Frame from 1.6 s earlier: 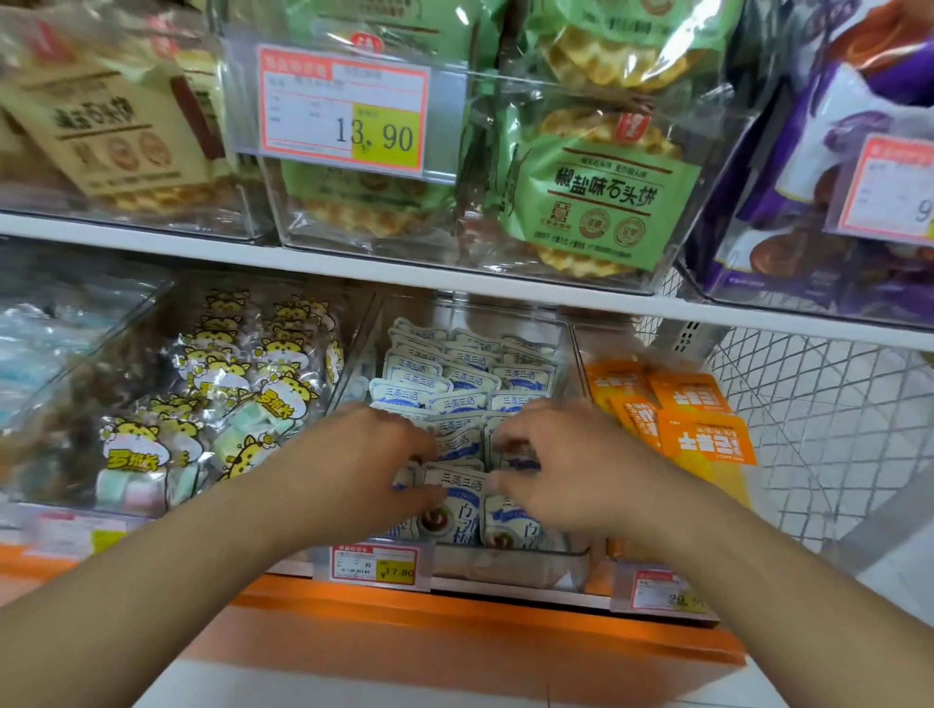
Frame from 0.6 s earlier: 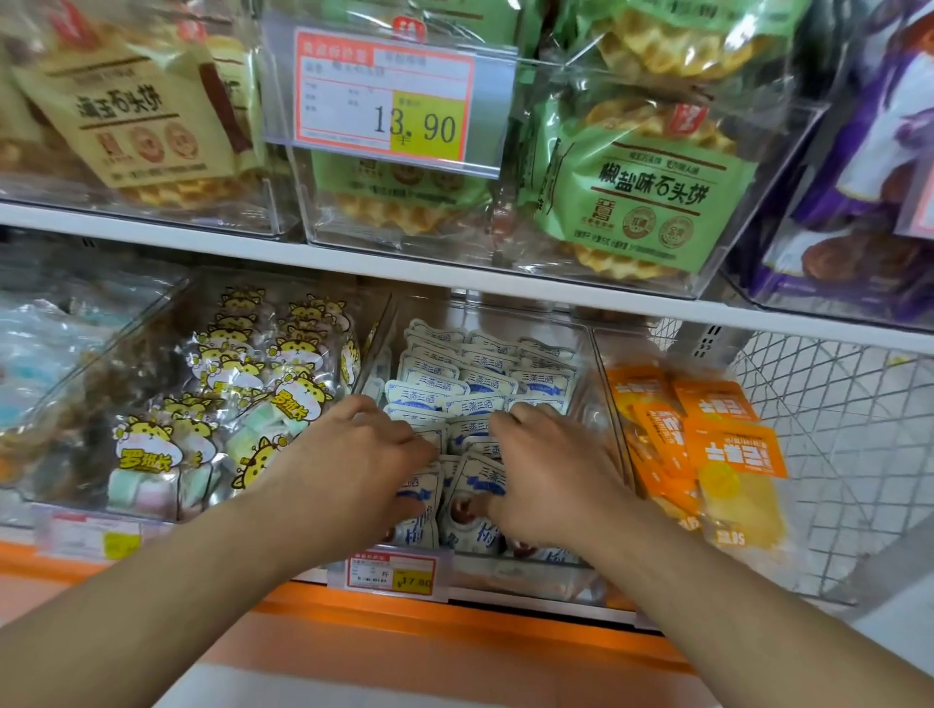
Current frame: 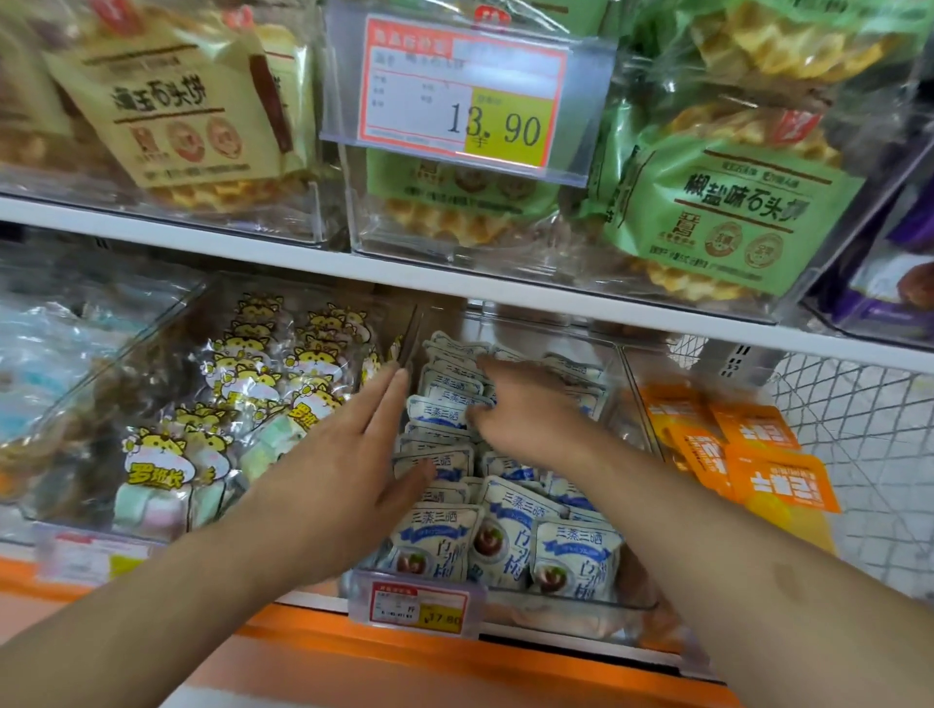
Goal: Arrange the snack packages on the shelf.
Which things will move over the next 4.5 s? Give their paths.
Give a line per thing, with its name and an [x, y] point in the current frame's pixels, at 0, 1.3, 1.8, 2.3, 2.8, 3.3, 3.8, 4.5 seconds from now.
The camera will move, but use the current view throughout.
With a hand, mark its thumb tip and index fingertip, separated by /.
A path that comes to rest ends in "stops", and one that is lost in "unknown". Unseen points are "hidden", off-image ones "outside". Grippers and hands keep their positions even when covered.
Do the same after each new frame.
left hand: [435, 458]/[400, 349] [431, 465]/[411, 368] [432, 466]/[412, 369] [431, 466]/[413, 369] [456, 466]/[442, 400] [524, 515]/[519, 484] [494, 502]/[493, 479] [511, 511]/[521, 468]
right hand: [467, 410]/[477, 353] [531, 374]/[493, 354] [533, 373]/[523, 382] [517, 373]/[516, 372] [633, 440]/[635, 410] [640, 434]/[638, 408] [579, 540]/[600, 519] [571, 472]/[588, 460]

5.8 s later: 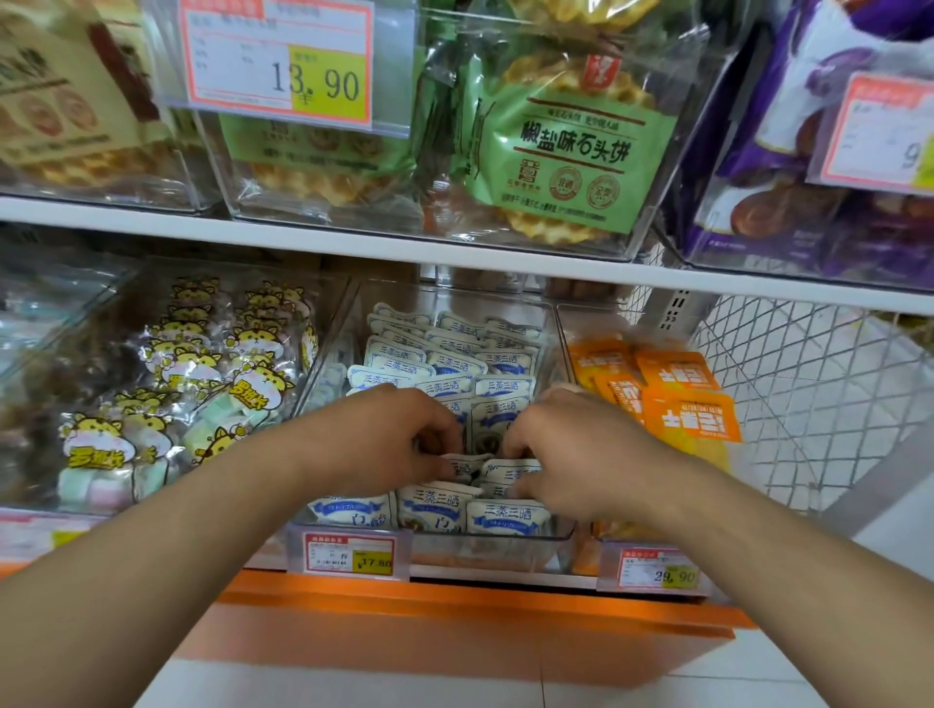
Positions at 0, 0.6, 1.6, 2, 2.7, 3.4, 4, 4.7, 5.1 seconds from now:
orange dried mango packet: [692, 431] [692, 431] [692, 431] [692, 431] [701, 443] [719, 437] [677, 467] [719, 465] [749, 489]
white and blue plum packet: [508, 521] [511, 521] [509, 494] [521, 503] hidden hidden hidden hidden hidden
white and blue plum packet: [435, 511] [431, 508] [442, 489] [478, 473] [478, 473] hidden hidden hidden hidden
white and blue plum packet: [350, 512] [344, 514] [383, 510] [381, 505] [375, 495] stops
left hand: [457, 464]/[460, 455] [436, 456]/[449, 452] [440, 439]/[450, 385] [492, 461]/[505, 413] [626, 502]/[623, 497] [654, 483]/[658, 463] [635, 442]/[639, 436] [546, 412]/[569, 413] [552, 404]/[565, 384]
right hand: [499, 487]/[517, 463] [503, 490]/[528, 470] [495, 480]/[508, 430] [556, 443]/[550, 361] [692, 477]/[709, 401] [743, 432]/[735, 409] [716, 464]/[705, 451] [780, 432]/[777, 442] [790, 428]/[792, 444]

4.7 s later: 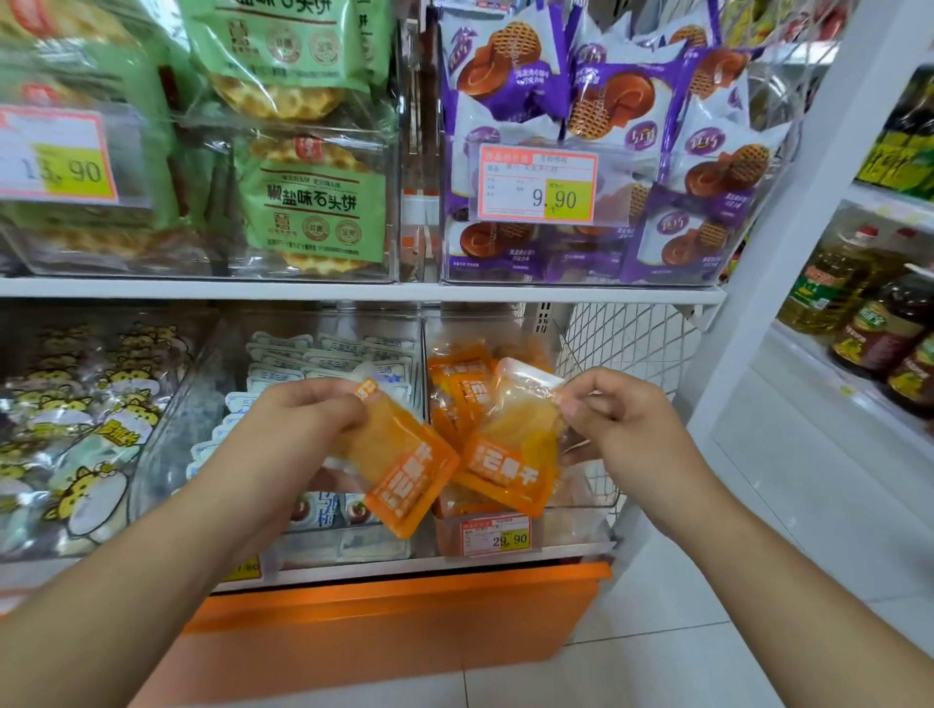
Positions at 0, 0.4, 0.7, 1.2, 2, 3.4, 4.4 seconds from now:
orange dried mango packet: [514, 438] [534, 454] [463, 501] [412, 470] [380, 461] [383, 494] [472, 483]
orange dried mango packet: [395, 460] [385, 459] [444, 499] [408, 477] [377, 469] [378, 510] hidden
orange dried mango packet: [464, 397] [464, 397] [464, 397] [486, 419] [491, 411] [472, 496] [492, 424]
left hand: [366, 412]/[384, 411] [372, 405]/[378, 387] [461, 452]/[451, 429] [410, 439]/[406, 427] [377, 420]/[376, 406] [405, 426]/[414, 402] [509, 458]/[492, 393]
right hand: [566, 405]/[560, 414] [572, 401]/[568, 414] [482, 426]/[486, 439] [497, 471]/[496, 383] [550, 385]/[529, 401] [483, 439]/[482, 446] [501, 447]/[499, 392]

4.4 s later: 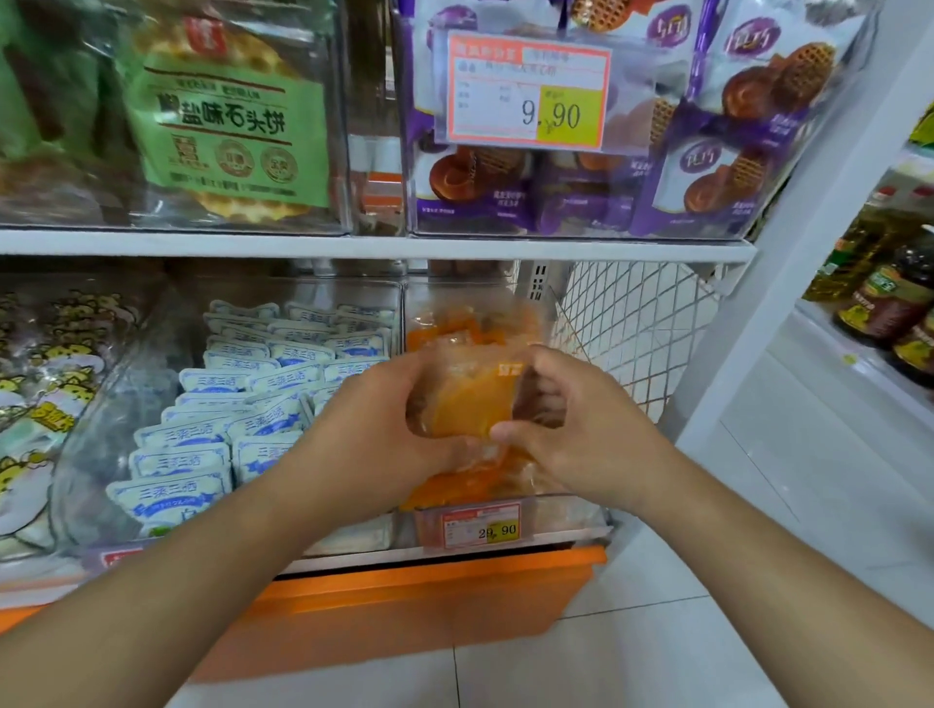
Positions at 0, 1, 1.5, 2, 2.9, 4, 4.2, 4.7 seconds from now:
orange dried mango packet: [452, 474] [401, 471] [418, 522] [460, 530] hidden hidden hidden hidden
orange dried mango packet: [474, 409] [385, 380] [408, 425] [426, 406] hidden hidden hidden hidden
orange dried mango packet: hidden [536, 414] [506, 440] [487, 406] [491, 460] [476, 467] [490, 470] [484, 475]
orange dried mango packet: hidden hidden hidden hidden hidden [474, 407] [517, 386] [550, 474]
left hand: [495, 447]/[477, 370] [416, 404]/[382, 366] [440, 451]/[419, 397] [468, 467]/[466, 392] [484, 466]/[484, 400] [463, 468]/[474, 431] [456, 455]/[471, 440] [454, 458]/[473, 438]
right hand: [488, 431]/[485, 369] [569, 376]/[558, 385] [535, 429]/[503, 368] [482, 395]/[531, 307] [477, 460]/[515, 431] [519, 399]/[513, 389] [568, 371]/[573, 368] [550, 476]/[559, 473]

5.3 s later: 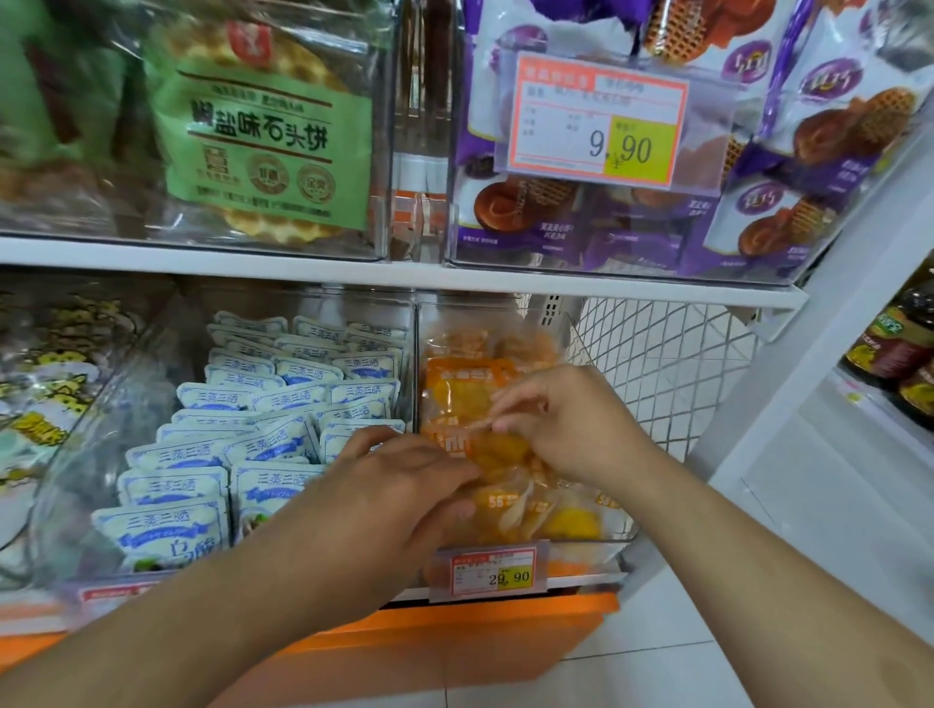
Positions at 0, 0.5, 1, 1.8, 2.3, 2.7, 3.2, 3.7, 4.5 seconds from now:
orange dried mango packet: [470, 391] [520, 401] [573, 367] [569, 519] [567, 515] [567, 515] hidden hidden hidden
orange dried mango packet: hidden hidden [490, 399] [490, 399] [480, 396] [496, 379] [641, 451] [608, 538] [557, 524]
left hand: [471, 497]/[492, 468] [481, 456]/[480, 385] [499, 485]/[502, 406] [483, 503]/[496, 434] [468, 523]/[490, 473] stops
right hand: [495, 420]/[487, 411] [616, 358]/[606, 391] [599, 402]/[601, 372] [590, 501]/[564, 490] [528, 393]/[538, 400] [519, 399]/[536, 384] [683, 404]/[688, 400] [631, 469]/[626, 475] [579, 527]/[569, 522]

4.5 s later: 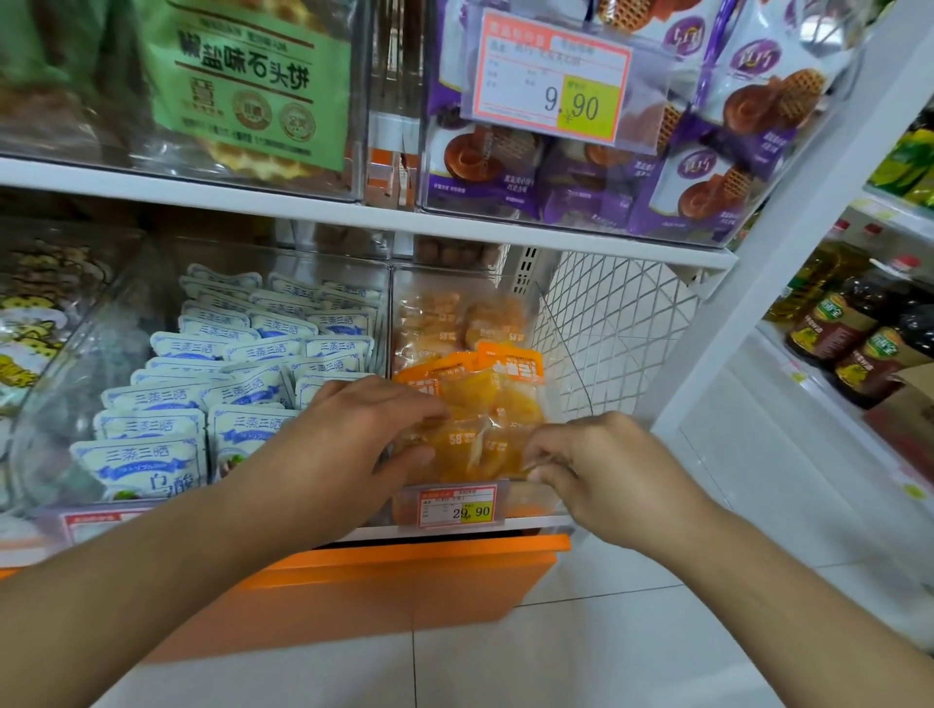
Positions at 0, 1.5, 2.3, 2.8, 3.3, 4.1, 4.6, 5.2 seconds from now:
orange dried mango packet: [511, 380] [510, 369] [495, 427] [516, 431] [516, 431] hidden hidden hidden
orange dried mango packet: [450, 384] [450, 384] [450, 384] [446, 368] [495, 317] [499, 318] [499, 318] [494, 336]
orange dried mango packet: hidden hidden hidden hidden [463, 313] [410, 303] [375, 304] [439, 356]
left hand: [431, 452]/[452, 409] [439, 456]/[425, 352] [443, 459]/[459, 374] [446, 458]/[472, 401] [448, 450]/[456, 375] [403, 327]/[400, 327] [347, 323]/[365, 319] [437, 393]/[436, 354]
right hand: [535, 465]/[526, 461] [558, 360]/[566, 339] [480, 405]/[461, 419] [472, 390]/[449, 338] [511, 308]/[514, 297] [520, 300]/[509, 294] [535, 307]/[530, 296] [468, 369]/[490, 263]

